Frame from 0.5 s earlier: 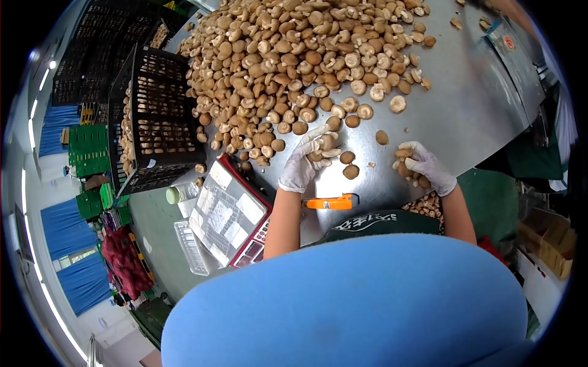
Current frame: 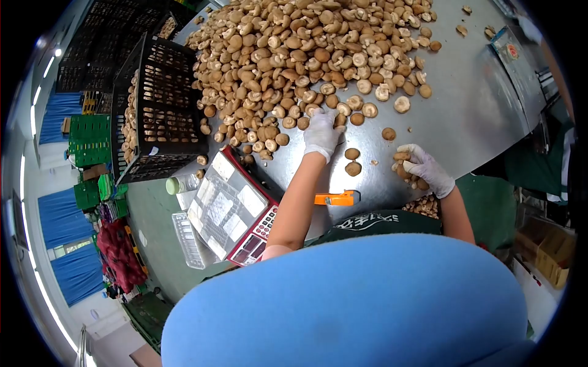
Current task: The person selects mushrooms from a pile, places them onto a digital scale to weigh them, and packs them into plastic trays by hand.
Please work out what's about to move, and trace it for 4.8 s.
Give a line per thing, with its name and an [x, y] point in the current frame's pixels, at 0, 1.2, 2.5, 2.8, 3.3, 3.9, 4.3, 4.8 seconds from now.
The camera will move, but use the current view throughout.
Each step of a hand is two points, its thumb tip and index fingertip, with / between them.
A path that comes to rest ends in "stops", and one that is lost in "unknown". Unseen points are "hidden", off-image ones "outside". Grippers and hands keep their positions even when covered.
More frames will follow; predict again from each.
handful of brown mushrooms: [407, 170] [278, 200] [219, 217] stops
brown mushroom: [352, 153] [352, 153] [352, 153] [352, 153] [352, 153] [352, 153] [349, 128] hidden
brown mushroom: [353, 169] [353, 169] [353, 169] [353, 169] [353, 169] [353, 169] [352, 136] hidden
small bunch of mushrooms: hidden hidden [322, 155] [351, 163] [398, 153] hidden hidden hidden
handful of brown mushrooms: hidden hidden hidden hidden hidden [370, 105] [351, 106] [387, 157]
left hand: [340, 125]/[335, 113] [256, 213]/[267, 207] [286, 196]/[271, 178] [326, 162]/[320, 143] [330, 122]/[325, 115] [354, 175]/[334, 149] [359, 144]/[326, 106] [393, 177]/[386, 149]
right hand: [404, 163]/[398, 154] [266, 194]/[262, 184] [317, 166]/[310, 142] [356, 168]/[347, 148] [394, 161]/[392, 147] [365, 113]/[366, 94] [349, 91]/[344, 83] [371, 133]/[374, 131]

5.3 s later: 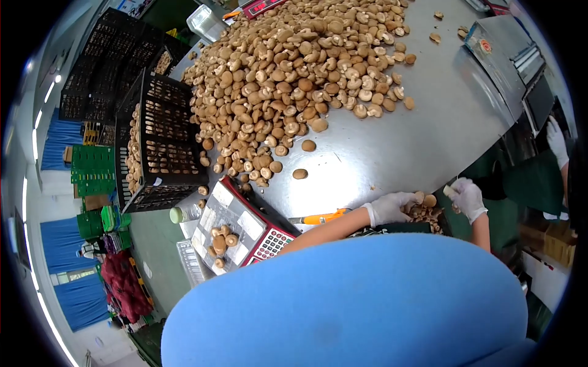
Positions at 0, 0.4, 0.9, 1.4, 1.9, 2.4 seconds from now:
handful of brown mushrooms: [367, 110] [366, 109] [391, 137] [418, 197] hidden hidden
handful of brown mushrooms: hidden hidden hidden hidden [385, 115] [373, 143]
left hand: [408, 224]/[421, 204] [370, 215]/[376, 201] [351, 188]/[354, 177] [367, 196]/[371, 187] [357, 203]/[360, 191] [323, 141]/[325, 123]
right hand: [448, 195]/[453, 194] [364, 124]/[361, 102] [392, 119]/[379, 122] [412, 199]/[417, 190] [382, 132]/[385, 113] [374, 121]/[349, 140]

